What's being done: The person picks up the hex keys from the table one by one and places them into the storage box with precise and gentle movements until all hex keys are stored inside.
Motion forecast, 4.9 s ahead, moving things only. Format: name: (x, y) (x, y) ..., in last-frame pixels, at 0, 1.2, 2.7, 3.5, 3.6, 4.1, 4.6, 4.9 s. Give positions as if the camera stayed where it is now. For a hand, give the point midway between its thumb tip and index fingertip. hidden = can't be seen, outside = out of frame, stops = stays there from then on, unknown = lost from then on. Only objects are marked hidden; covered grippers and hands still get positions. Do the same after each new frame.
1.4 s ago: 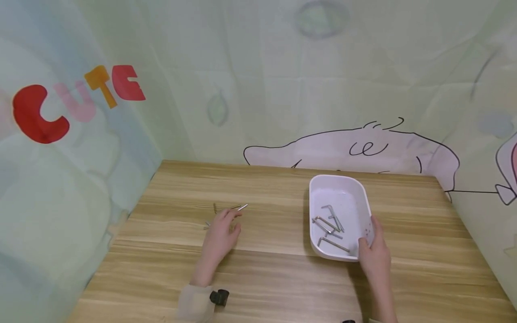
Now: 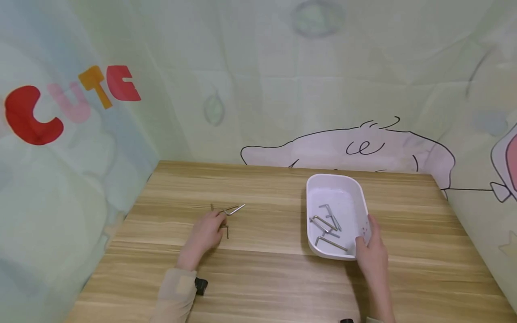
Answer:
dark metal hex key: (225, 226) (230, 224) (245, 225) (268, 223) (272, 223) (287, 219) (304, 214) (309, 211)
left hand: (215, 226) (220, 222) (233, 225) (255, 222) (258, 221) (273, 216) (290, 211) (295, 208)

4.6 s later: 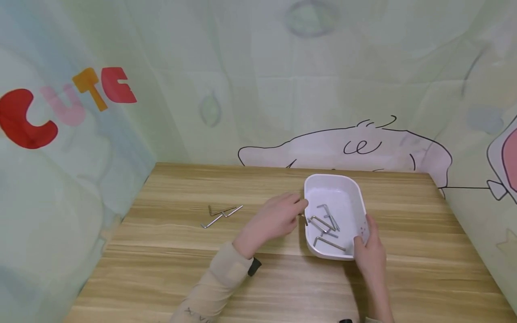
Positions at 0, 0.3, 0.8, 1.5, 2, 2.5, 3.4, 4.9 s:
dark metal hex key: (301, 214) (306, 212) (315, 203) (332, 192) (339, 195) (344, 206) (342, 217) hidden
left hand: (288, 211) (292, 208) (302, 201) (319, 193) (328, 195) (333, 204) (329, 212) (334, 219)

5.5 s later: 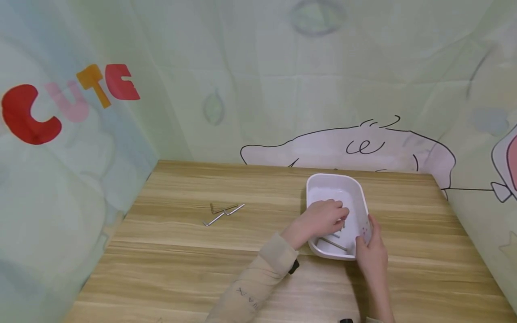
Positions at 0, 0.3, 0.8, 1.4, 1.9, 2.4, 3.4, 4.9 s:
left hand: (330, 220) (326, 218) (308, 215) (287, 212) (263, 207) (251, 207) (236, 206) (233, 206)

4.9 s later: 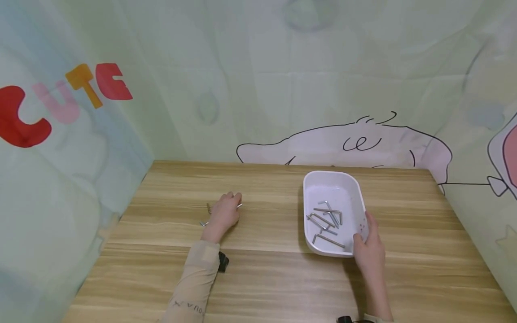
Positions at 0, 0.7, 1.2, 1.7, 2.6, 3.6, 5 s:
left hand: (230, 206) (228, 208) (229, 207) (233, 206) (252, 199) (271, 196) (308, 204)

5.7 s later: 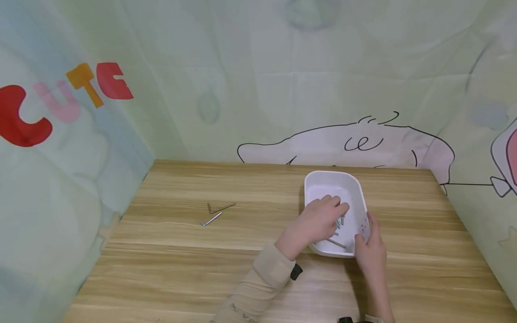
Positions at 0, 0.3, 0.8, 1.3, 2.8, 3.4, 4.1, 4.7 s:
shiny silver hex key: hidden hidden (350, 233) (349, 236) (338, 251) stops
left hand: (326, 214) (329, 221) (334, 232) (334, 237) (326, 232) (317, 232) (300, 227) (276, 222)

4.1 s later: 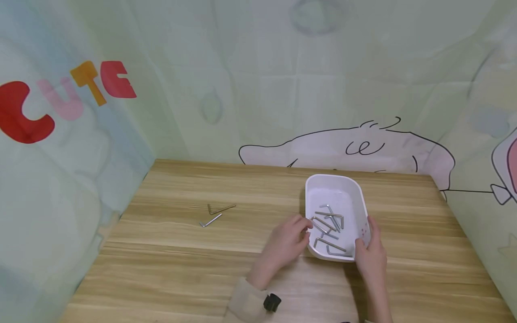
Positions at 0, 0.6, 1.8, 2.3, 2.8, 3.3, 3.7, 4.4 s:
left hand: (300, 230) (276, 224) (239, 221) (227, 218) (218, 217) (212, 216) stops

